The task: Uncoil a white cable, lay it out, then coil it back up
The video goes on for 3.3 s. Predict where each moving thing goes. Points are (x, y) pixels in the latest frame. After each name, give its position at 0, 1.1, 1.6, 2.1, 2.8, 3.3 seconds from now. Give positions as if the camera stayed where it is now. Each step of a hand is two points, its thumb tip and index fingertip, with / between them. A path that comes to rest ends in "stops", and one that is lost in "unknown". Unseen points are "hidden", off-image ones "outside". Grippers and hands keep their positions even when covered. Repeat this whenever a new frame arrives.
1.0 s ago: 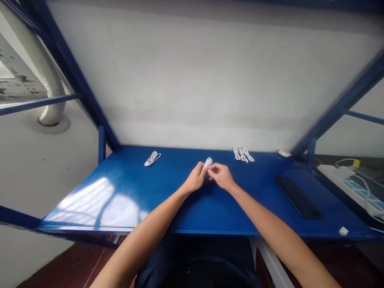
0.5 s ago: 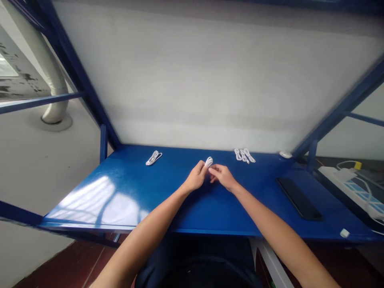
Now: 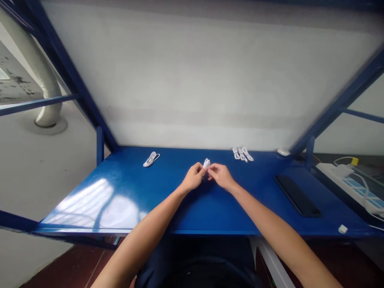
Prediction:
left hand: (208, 167)/(204, 172) (208, 167)/(206, 172) (209, 167)/(205, 172) (208, 168)/(205, 172) (201, 171)/(203, 171) (202, 178)/(193, 162)
right hand: (206, 170)/(207, 171) (208, 171)/(206, 172) (205, 171)/(207, 172) (207, 171)/(207, 168) (209, 170)/(208, 170) (212, 178)/(214, 164)

